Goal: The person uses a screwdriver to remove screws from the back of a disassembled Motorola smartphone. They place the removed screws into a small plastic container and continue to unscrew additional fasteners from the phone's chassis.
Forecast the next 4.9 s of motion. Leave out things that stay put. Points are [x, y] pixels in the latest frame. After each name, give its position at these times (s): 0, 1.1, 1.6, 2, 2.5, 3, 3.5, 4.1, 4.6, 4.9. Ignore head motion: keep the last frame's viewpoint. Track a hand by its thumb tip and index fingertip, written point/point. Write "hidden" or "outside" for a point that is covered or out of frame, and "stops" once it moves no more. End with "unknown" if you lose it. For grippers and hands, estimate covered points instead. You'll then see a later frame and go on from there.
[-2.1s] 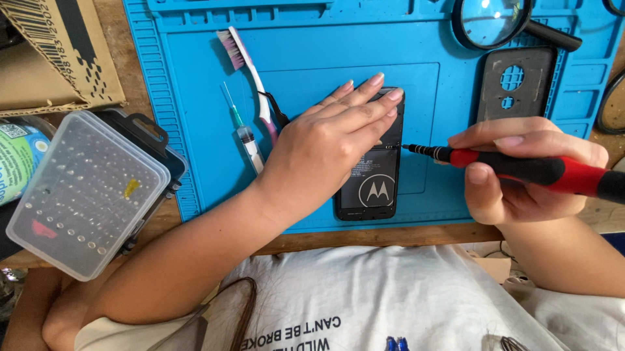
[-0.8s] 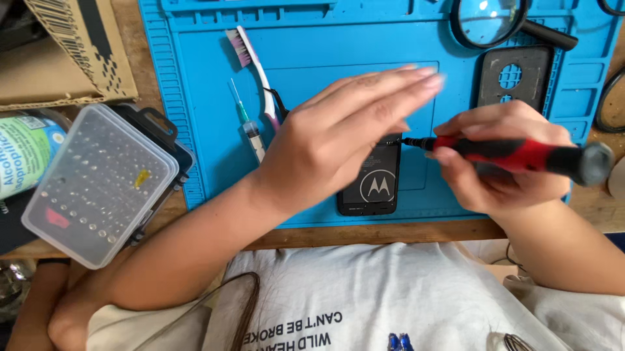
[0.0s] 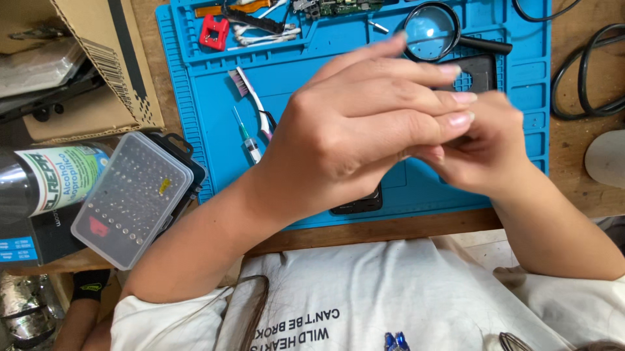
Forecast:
left hand: [434, 133]/[462, 125] [455, 137]/[491, 146] [433, 116]/[455, 140] [424, 111]/[436, 127] [431, 122]/[445, 141] [428, 126]/[447, 151] [412, 116]/[411, 149] [428, 126]/[459, 140] [427, 125]/[462, 126] [416, 121]/[446, 138]
right hand: [415, 142]/[429, 136] [402, 140]/[402, 118] [419, 144]/[397, 125] [408, 152]/[407, 131] [416, 132]/[415, 140] [402, 137]/[405, 148] [403, 129]/[420, 123] [401, 158]/[436, 113] [410, 145]/[433, 114] [418, 132]/[417, 121]

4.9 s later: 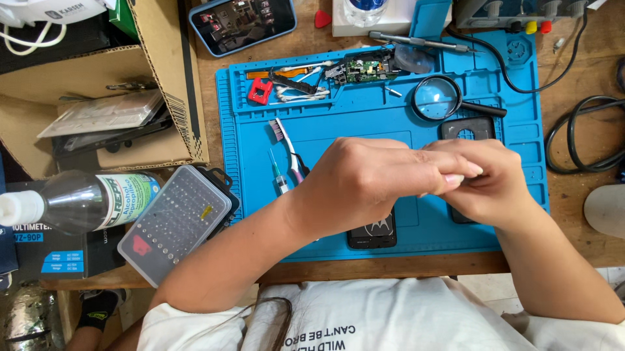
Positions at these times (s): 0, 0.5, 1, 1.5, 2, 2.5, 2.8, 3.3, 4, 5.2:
left hand: [426, 169]/[450, 183] [421, 169]/[449, 185] [426, 174]/[453, 188] [419, 163]/[447, 181] [420, 164]/[441, 187] [425, 166]/[447, 187] [429, 172]/[445, 185] [424, 175]/[455, 195] [429, 171]/[452, 194] [450, 170]/[492, 175]
right hand: [428, 178]/[426, 169] [437, 179]/[427, 170] [439, 184]/[423, 171] [433, 175]/[422, 167] [414, 178]/[421, 173] [418, 175]/[428, 169] [435, 178]/[437, 187] [441, 189]/[430, 182] [430, 181]/[418, 178] [416, 168]/[409, 161]

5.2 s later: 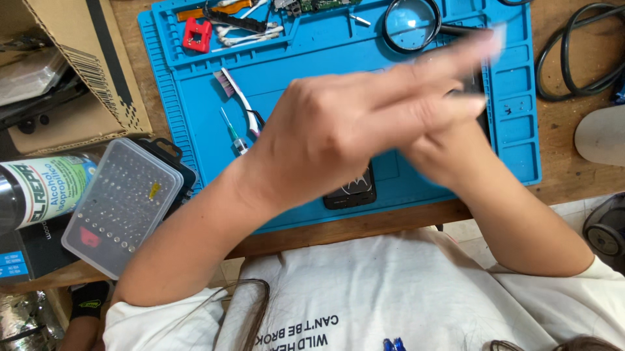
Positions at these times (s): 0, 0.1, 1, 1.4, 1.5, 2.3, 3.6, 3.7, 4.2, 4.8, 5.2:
red and black precision screwdriver: hidden [477, 104] [607, 190] [616, 189] [613, 190] [615, 182] [427, 164] [428, 165] [431, 167] [438, 179] [438, 190]
left hand: [426, 100]/[480, 100] [390, 71]/[458, 33] [527, 86]/[530, 91] [532, 74]/[526, 93] [533, 76]/[527, 98] [511, 100]/[518, 104] [318, 188]/[319, 189] [318, 188]/[319, 189] [317, 184]/[318, 185] [316, 188]/[319, 191] [316, 194]/[319, 198]
right hand: [388, 107]/[381, 102] [424, 86]/[412, 114] [579, 159]/[599, 164] [585, 160]/[605, 167] [583, 160]/[600, 167] [583, 150]/[609, 151] [447, 194]/[442, 146] [448, 192]/[440, 148] [453, 195]/[447, 149] [469, 212]/[456, 160] [476, 232]/[461, 173]

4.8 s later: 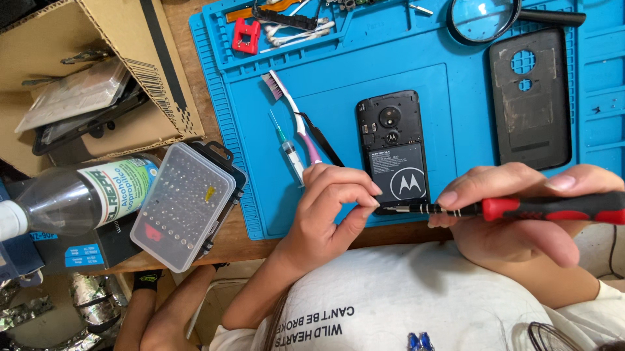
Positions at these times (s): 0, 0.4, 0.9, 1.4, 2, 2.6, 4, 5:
red and black precision screwdriver: [522, 209] [519, 219] [513, 219] [511, 221] [509, 217] [510, 216] [499, 154] [465, 142]
left hand: [369, 203]/[371, 206] [369, 211]/[371, 214] [368, 209]/[372, 211] [367, 206]/[371, 208] [367, 202]/[371, 206] [370, 202]/[372, 204] [351, 162]/[366, 154] [350, 158]/[364, 147]
right hand: [568, 258]/[546, 185] [571, 276]/[551, 200] [549, 275]/[528, 194] [543, 281]/[519, 194] [530, 270]/[522, 198] [533, 268]/[519, 200] [453, 158]/[501, 141] [430, 148]/[469, 129]

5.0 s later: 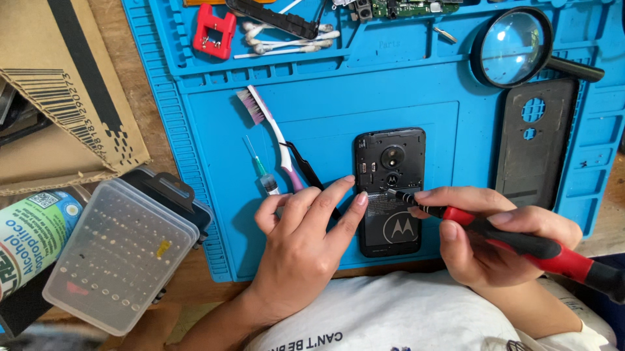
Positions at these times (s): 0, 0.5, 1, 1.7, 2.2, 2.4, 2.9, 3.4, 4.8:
red and black precision screwdriver: [498, 234] [486, 240] [495, 228] [502, 233] [497, 229] [496, 231] [497, 232] [495, 231] [475, 249]
left hand: [346, 211]/[364, 199] [344, 220]/[363, 217] [387, 233]/[385, 210] [381, 227]/[384, 208] [376, 221]/[384, 207] [377, 222]/[385, 207] [371, 219]/[386, 206] [373, 218]/[383, 205] [374, 221]/[380, 210]
right hand: [450, 225]/[507, 223] [431, 229]/[468, 219] [437, 224]/[485, 214] [444, 225]/[486, 212] [440, 223]/[483, 211] [439, 223]/[479, 211] [439, 223]/[479, 211] [437, 221]/[479, 211] [418, 229]/[436, 229]

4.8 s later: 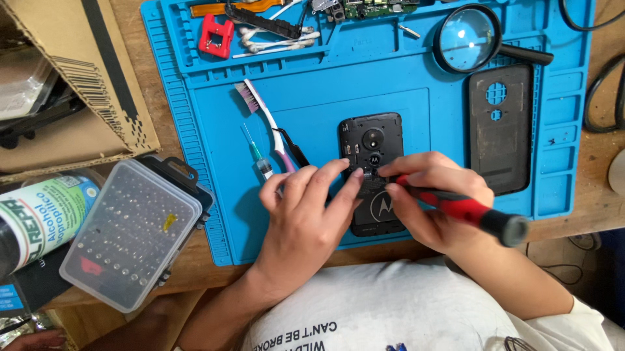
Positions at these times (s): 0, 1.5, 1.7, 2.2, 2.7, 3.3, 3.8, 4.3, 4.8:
red and black precision screwdriver: [444, 201] hidden hidden hidden [415, 141] [475, 187] [475, 101] [504, 95] [527, 110]
left hand: [357, 189]/[361, 176] [486, 235]/[506, 225] [468, 229]/[503, 213] [455, 221]/[493, 203] [448, 172]/[491, 141] [340, 150]/[360, 138] [353, 169]/[354, 151] [378, 164]/[371, 159] [392, 172]/[372, 167]
right hand: [394, 189]/[410, 188] [422, 196]/[402, 176] [433, 167]/[445, 187] [398, 185]/[408, 189] [391, 174]/[384, 171] [422, 208]/[407, 207] [448, 138]/[429, 120] [489, 120]/[458, 104] [520, 141]/[476, 113]

